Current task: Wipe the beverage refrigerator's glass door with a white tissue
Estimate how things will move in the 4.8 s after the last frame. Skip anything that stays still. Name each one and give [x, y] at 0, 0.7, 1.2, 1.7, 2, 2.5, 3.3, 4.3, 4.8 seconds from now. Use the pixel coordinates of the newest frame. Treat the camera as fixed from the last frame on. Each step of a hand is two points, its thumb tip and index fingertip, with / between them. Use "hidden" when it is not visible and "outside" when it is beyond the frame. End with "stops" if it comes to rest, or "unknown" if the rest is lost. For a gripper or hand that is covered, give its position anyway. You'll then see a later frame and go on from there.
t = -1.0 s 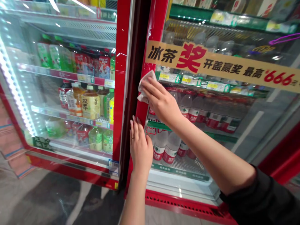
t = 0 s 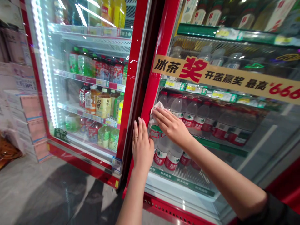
white tissue: [157, 111] [167, 88] [177, 93] [173, 100] [162, 103] [175, 98] [178, 106] [185, 109] [185, 112]
left hand: [146, 138]/[144, 119] [150, 136]/[152, 120] [150, 139]/[153, 120] [149, 140]/[152, 122] [149, 139]/[153, 122] [153, 139]/[157, 123] [154, 141]/[159, 124] [173, 123]/[192, 107] [176, 119]/[190, 109]
right hand: [159, 122]/[149, 116] [167, 100]/[159, 84] [177, 106]/[169, 90] [172, 113]/[162, 100] [164, 117]/[153, 109] [177, 112]/[166, 100] [179, 117]/[170, 106] [185, 117]/[192, 101] [210, 138]/[217, 121]

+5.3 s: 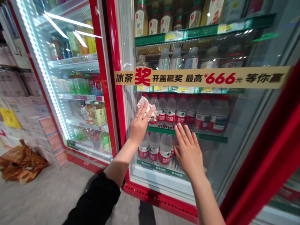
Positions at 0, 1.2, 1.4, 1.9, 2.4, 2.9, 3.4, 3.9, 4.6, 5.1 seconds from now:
white tissue: [147, 107] [155, 105] [148, 102] [150, 102] [154, 104] [163, 106] [160, 111] [160, 107] [182, 118] [182, 117]
left hand: [143, 119]/[154, 107] [152, 118]/[164, 107] [149, 114]/[156, 102] [151, 114]/[159, 103] [154, 116]/[163, 105] [163, 118]/[174, 106] [160, 122]/[170, 111] [161, 118]/[172, 106] [181, 131]/[196, 121] [179, 131]/[199, 122]
right hand: [176, 141]/[177, 126] [176, 140]/[179, 125] [176, 141]/[180, 125] [178, 141]/[183, 126] [181, 141]/[186, 125] [189, 141]/[195, 125] [188, 142]/[195, 125] [188, 142]/[194, 125] [194, 145]/[200, 129] [202, 145]/[210, 128]

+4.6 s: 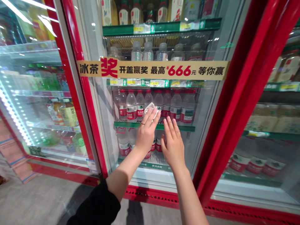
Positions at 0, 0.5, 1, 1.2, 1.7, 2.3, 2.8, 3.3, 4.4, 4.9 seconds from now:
white tissue: [151, 110] [151, 109] [153, 107] [159, 103] [160, 104] [155, 101] [154, 102] [157, 107] [171, 102] [179, 103]
left hand: [152, 123]/[161, 111] [151, 124]/[162, 112] [153, 120]/[163, 106] [156, 119]/[171, 106] [157, 120]/[173, 106] [156, 117]/[166, 101] [156, 118]/[166, 102] [157, 120]/[168, 105] [167, 117]/[182, 102] [173, 118]/[190, 104]
right hand: [165, 135]/[166, 119] [171, 134]/[174, 118] [173, 135]/[176, 117] [173, 135]/[175, 117] [174, 136]/[172, 117] [175, 136]/[177, 117] [176, 137]/[181, 119] [181, 137]/[184, 118] [181, 139]/[182, 121] [185, 137]/[185, 120]

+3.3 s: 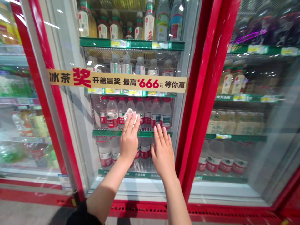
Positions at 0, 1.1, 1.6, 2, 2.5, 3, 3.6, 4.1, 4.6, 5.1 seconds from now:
white tissue: [131, 116] [144, 111] [152, 112] [152, 113] [157, 113] [152, 111] [136, 96] [144, 98] [155, 103] [165, 105]
left hand: [133, 129]/[140, 114] [142, 125]/[152, 112] [148, 126]/[159, 113] [148, 126]/[160, 115] [154, 126]/[166, 115] [148, 125]/[161, 114] [136, 114]/[147, 100] [143, 114]/[155, 102] [153, 118]/[167, 107] [166, 118]/[177, 111]
right hand: [156, 144]/[156, 126] [157, 145]/[156, 129] [160, 144]/[158, 127] [162, 143]/[165, 126] [164, 142]/[167, 127] [163, 142]/[167, 126] [161, 142]/[163, 125] [164, 141]/[167, 124] [169, 141]/[175, 124] [183, 144]/[195, 129]

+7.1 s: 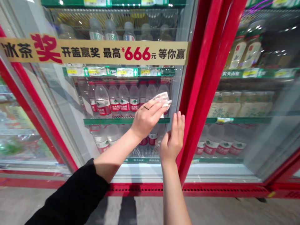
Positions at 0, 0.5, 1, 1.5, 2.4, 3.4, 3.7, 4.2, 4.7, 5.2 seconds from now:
white tissue: [162, 101] [156, 104] [162, 102] [160, 99] [112, 110] [107, 113] [116, 106] [118, 109] [107, 107] [97, 107]
left hand: [159, 111]/[168, 107] [154, 115]/[162, 110] [160, 113]/[171, 107] [158, 112]/[167, 105] [114, 125]/[118, 109] [112, 123]/[93, 107] [110, 128]/[98, 113] [94, 133]/[81, 119] [92, 134]/[74, 121] [85, 133]/[67, 120]
right hand: [172, 133]/[177, 114] [168, 133]/[171, 115] [176, 134]/[182, 116] [175, 134]/[179, 118] [147, 134]/[142, 115] [110, 128]/[102, 110] [119, 113]/[113, 103] [123, 119]/[111, 110] [114, 116]/[103, 107] [100, 116]/[93, 110]

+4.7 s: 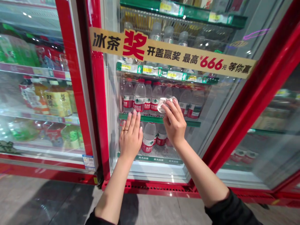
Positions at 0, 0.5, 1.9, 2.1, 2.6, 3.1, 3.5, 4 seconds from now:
white tissue: [165, 105] [155, 103] [121, 104] [118, 93] [110, 93] [106, 98] [110, 102] [112, 106]
left hand: [139, 128]/[139, 114] [135, 127]/[131, 112] [113, 124]/[100, 110] [110, 124]/[98, 108] [108, 127]/[102, 109] [101, 130]/[99, 114] stops
right hand: [169, 114]/[161, 105] [155, 113]/[150, 106] [126, 114]/[115, 107] [123, 104]/[112, 96] [114, 103]/[103, 96] [112, 108]/[101, 100] [114, 112]/[103, 104] [115, 117]/[103, 106]

